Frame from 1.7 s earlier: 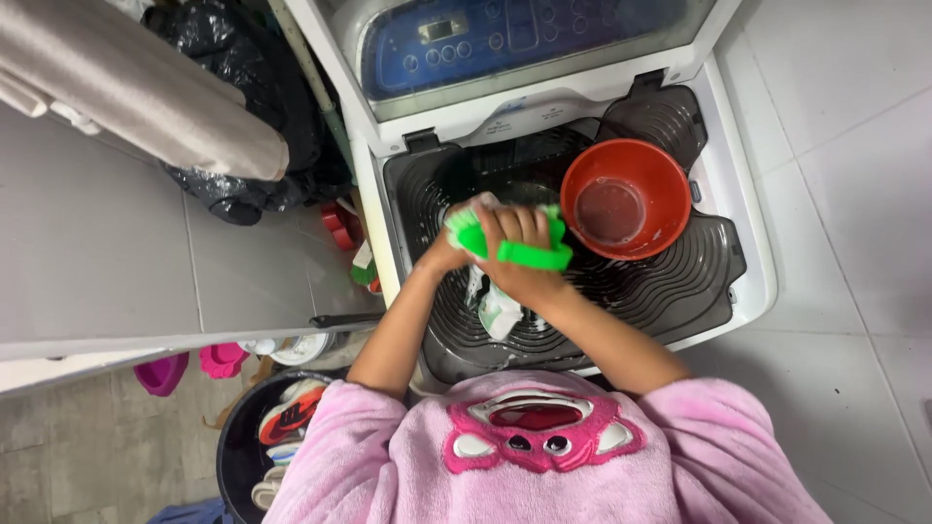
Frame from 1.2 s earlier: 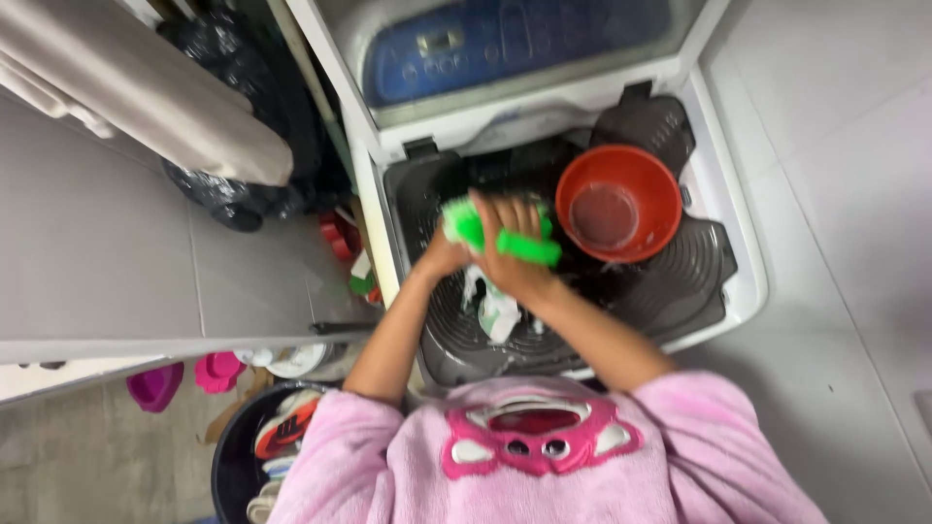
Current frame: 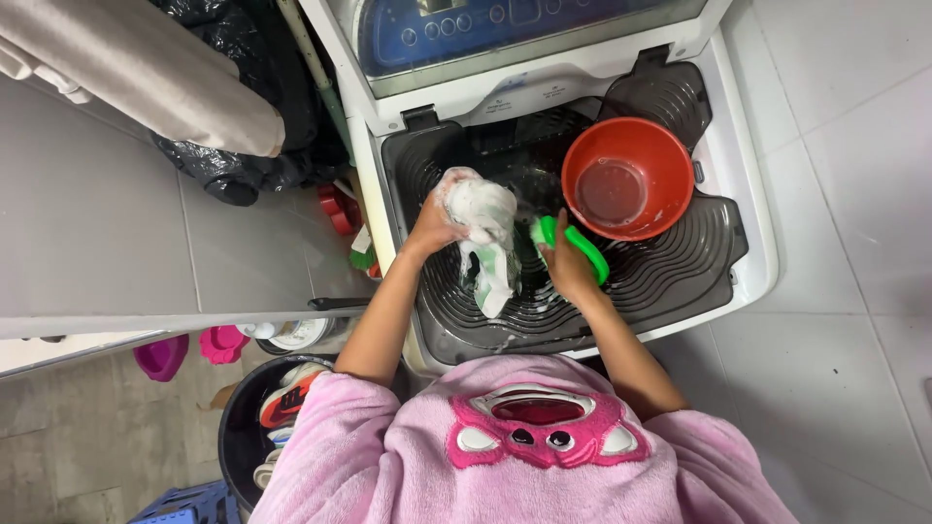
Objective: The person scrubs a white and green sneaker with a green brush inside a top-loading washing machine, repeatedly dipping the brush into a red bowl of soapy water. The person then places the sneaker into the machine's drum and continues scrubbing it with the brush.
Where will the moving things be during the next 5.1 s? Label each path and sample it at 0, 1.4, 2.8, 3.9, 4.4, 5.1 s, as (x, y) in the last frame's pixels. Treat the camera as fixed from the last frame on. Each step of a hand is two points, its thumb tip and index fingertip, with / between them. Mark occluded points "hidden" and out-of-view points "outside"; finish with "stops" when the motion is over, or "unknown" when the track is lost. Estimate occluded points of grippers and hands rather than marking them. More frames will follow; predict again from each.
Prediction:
white and green sneaker: (485, 240) (499, 255) (486, 245) (471, 264) (498, 287) (496, 283)
green scrub brush: (572, 247) (549, 284) (549, 284) (574, 242) (535, 242) (547, 270)
left hand: (490, 239)/(479, 179) (447, 197)/(486, 155) (487, 215)/(475, 199) (436, 283)/(431, 236) (477, 325)/(444, 289) (467, 323)/(444, 283)
right hand: (540, 252)/(563, 213) (476, 199)/(495, 187) (538, 233)/(527, 205) (570, 270)/(578, 251) (517, 257)/(518, 233) (528, 263)/(531, 248)

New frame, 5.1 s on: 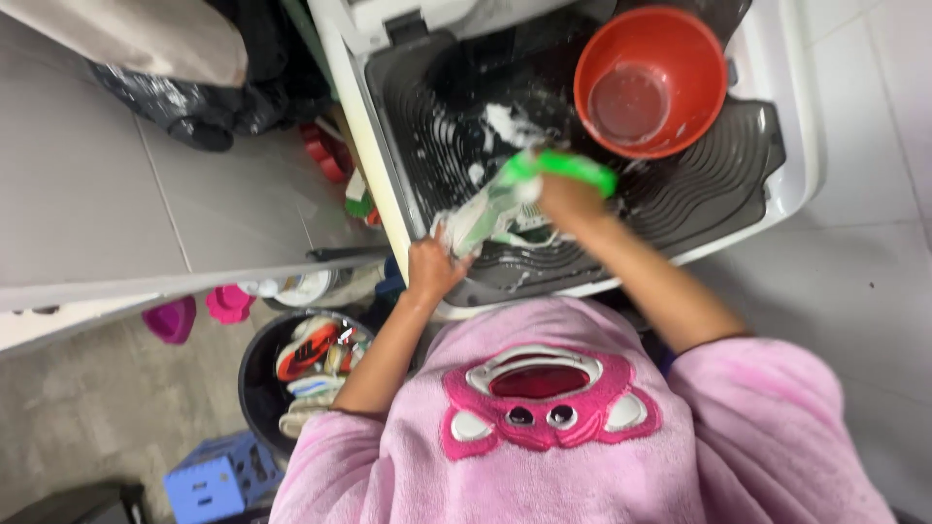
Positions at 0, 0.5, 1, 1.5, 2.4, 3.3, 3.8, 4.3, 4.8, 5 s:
white and green sneaker: (498, 215) (499, 207) (506, 215) (508, 218) (505, 241) (507, 254) (504, 245) stops
green scrub brush: (556, 170) (513, 204) (527, 217) (563, 234) (468, 259) (593, 248) (474, 232) (449, 235) (486, 237) (498, 256)
left hand: (471, 260)/(444, 221) (476, 257)/(445, 220) (474, 259)/(447, 216) (470, 252)/(455, 213) (445, 252)/(439, 219) (452, 255)/(427, 213) (456, 250)/(428, 212) (452, 243)/(433, 212) (455, 250)/(432, 214) (451, 254)/(432, 215)
right hand: (532, 188)/(533, 171) (509, 226)/(504, 212) (520, 193)/(532, 184) (540, 216)/(551, 189) (433, 249)/(443, 228) (584, 257)/(590, 219) (482, 226)/(478, 195) (457, 242)/(450, 202) (472, 232)/(475, 207) (485, 250)/(487, 226)

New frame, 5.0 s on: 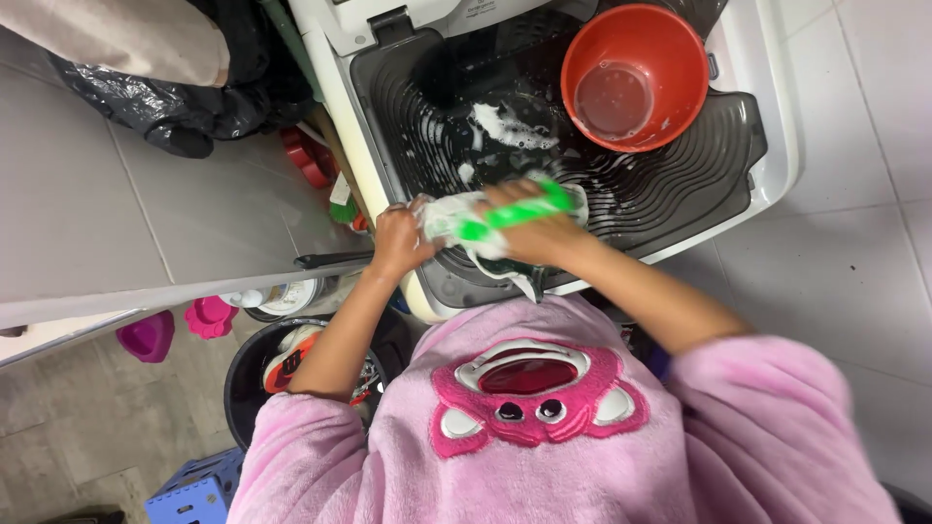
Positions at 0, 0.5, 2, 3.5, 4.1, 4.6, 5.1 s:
white and green sneaker: (499, 233) (508, 228) (510, 240) (508, 229) (505, 208) (525, 191) (538, 187)
green scrub brush: (514, 214) (494, 217) (484, 196) (634, 186) (556, 158) (528, 176) (502, 206)
left hand: (447, 243)/(426, 205) (445, 234)/(428, 204) (451, 241)/(431, 206) (446, 246)/(428, 204) (477, 246)/(464, 183) (480, 252)/(460, 215) (479, 256)/(460, 231)
right hand: (483, 237)/(484, 212) (457, 229)/(464, 212) (443, 225)/(468, 228) (610, 219)/(614, 181) (534, 187)/(508, 145) (483, 172)/(483, 179) (473, 222)/(446, 195)

